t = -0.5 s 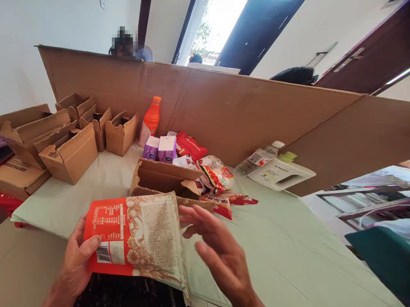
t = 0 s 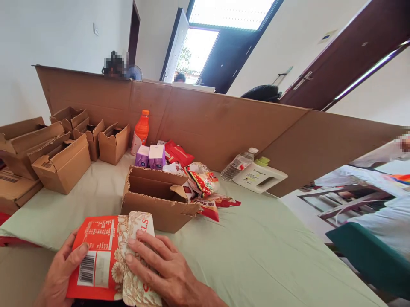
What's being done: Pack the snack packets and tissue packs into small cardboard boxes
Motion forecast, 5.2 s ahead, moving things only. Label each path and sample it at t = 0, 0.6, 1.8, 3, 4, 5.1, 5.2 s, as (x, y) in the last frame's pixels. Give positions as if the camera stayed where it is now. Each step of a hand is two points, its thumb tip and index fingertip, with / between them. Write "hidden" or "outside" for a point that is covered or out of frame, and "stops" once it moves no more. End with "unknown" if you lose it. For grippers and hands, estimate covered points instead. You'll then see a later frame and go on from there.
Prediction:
red and beige snack bag: (115, 258) (237, 165) (153, 199) (177, 197) stops
small cardboard box: (159, 201) (159, 201) (165, 193) (171, 189) (159, 204) (162, 210) (162, 211)
white Super Meal packet: hidden hidden hidden (211, 176) (192, 178) (184, 182) (172, 187)
left hand: (94, 243)/(89, 224) (133, 203)/(134, 180) (135, 198)/(146, 197) (168, 186)/(168, 181) (147, 224)/(169, 219) (148, 233)/(169, 219) (149, 235)/(169, 219)
right hand: (143, 279)/(128, 259) (246, 171)/(246, 189) (164, 205)/(161, 209) (231, 212)/(218, 195) (185, 193)/(182, 185) (207, 197)/(192, 200) (187, 195)/(173, 199)

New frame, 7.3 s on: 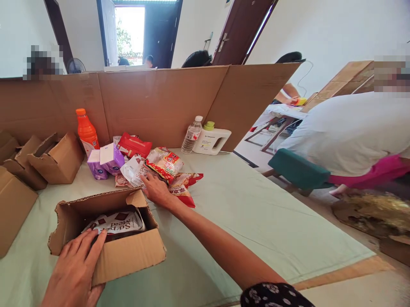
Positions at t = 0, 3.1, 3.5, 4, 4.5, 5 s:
white Super Meal packet: (135, 171) (112, 216) (112, 216) (112, 216) (112, 216) hidden
white Super Meal packet: hidden (140, 176) (146, 168) (157, 183) (169, 181) (96, 214)
right hand: (144, 190)/(142, 178) (146, 197)/(145, 177) (153, 181)/(147, 174) (163, 194)/(162, 193) (170, 191)/(169, 189) (116, 211)/(109, 204)

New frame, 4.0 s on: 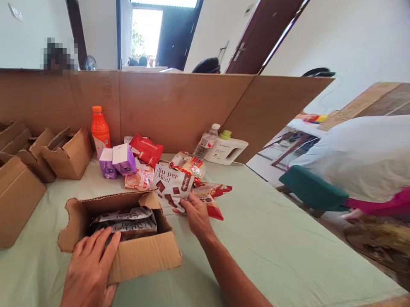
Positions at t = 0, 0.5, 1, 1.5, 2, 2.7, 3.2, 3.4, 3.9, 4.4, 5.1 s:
small cardboard box: (120, 236) (124, 237) (122, 239) (120, 241) (112, 246) (123, 223) (119, 221) (118, 223) (114, 221) (118, 230) outside
white Super Meal packet: (172, 186) (187, 185) (111, 211) (109, 220) (122, 213) (122, 213) hidden hidden hidden hidden hidden
left hand: (101, 265)/(120, 231) (104, 273)/(121, 234) (105, 274)/(120, 235) (109, 270)/(120, 236) (103, 271)/(119, 244) (93, 249)/(83, 218) (90, 230)/(80, 206) (92, 233)/(92, 211) (86, 226)/(92, 210) (79, 228)/(87, 212) (172, 275)/(173, 241)
right hand: (178, 198)/(175, 196) (188, 196)/(186, 193) (132, 211)/(124, 202) (126, 217)/(118, 219) (149, 203)/(136, 200) (143, 193)/(132, 184) (159, 204)/(157, 174) (154, 224)/(142, 204) (142, 233)/(129, 196) (141, 242)/(125, 206) outside/(260, 292)

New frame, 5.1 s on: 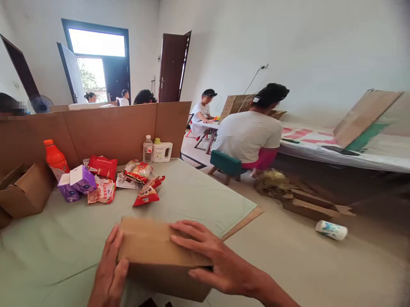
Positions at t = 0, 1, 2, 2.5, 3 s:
small cardboard box: (163, 256) (176, 158) (170, 167) stops
red puffy snack bag: (149, 192) (149, 192) (140, 208) (128, 200) (128, 200)
small cardboard box: outside outside outside (29, 264) (97, 255)
left hand: (121, 256)/(122, 233) (110, 251)/(110, 242) (45, 268)/(49, 253) unknown
right hand: (192, 272)/(169, 239) (181, 160)/(187, 152) (141, 197)/(141, 200) (142, 198)/(140, 193) (123, 222)/(117, 219)

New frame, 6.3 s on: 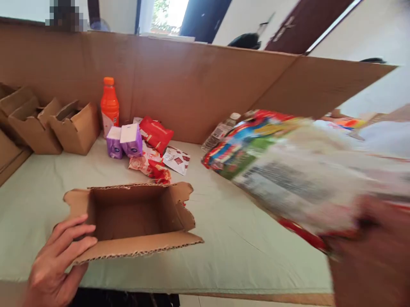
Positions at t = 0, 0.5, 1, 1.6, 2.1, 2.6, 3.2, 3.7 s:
small cardboard box: (133, 220) (123, 235) (116, 228) (118, 223) (122, 224) (119, 219) (124, 215) (132, 208)
bunch of colorful snack packets: hidden (124, 210) (112, 211) (120, 218) (106, 223) (112, 222) (126, 218) (126, 218)
left hand: (81, 253)/(97, 245) (80, 251)/(95, 248) (80, 246)/(93, 243) (80, 249)/(92, 247) (79, 247)/(94, 246) (82, 244)/(95, 243) (83, 248)/(84, 231) (91, 233)/(87, 207)

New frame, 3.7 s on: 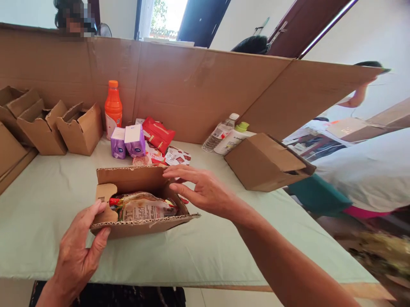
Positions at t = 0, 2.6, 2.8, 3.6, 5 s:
red puffy snack bag: (158, 159) (158, 159) (158, 159) (158, 159) (170, 161)
small cardboard box: (142, 203) (201, 243) (257, 263) (331, 205) hidden
right hand: (169, 184)/(159, 181) (243, 305)/(212, 254) outside/(279, 260) (360, 213)/(375, 201) (167, 183)/(170, 172)

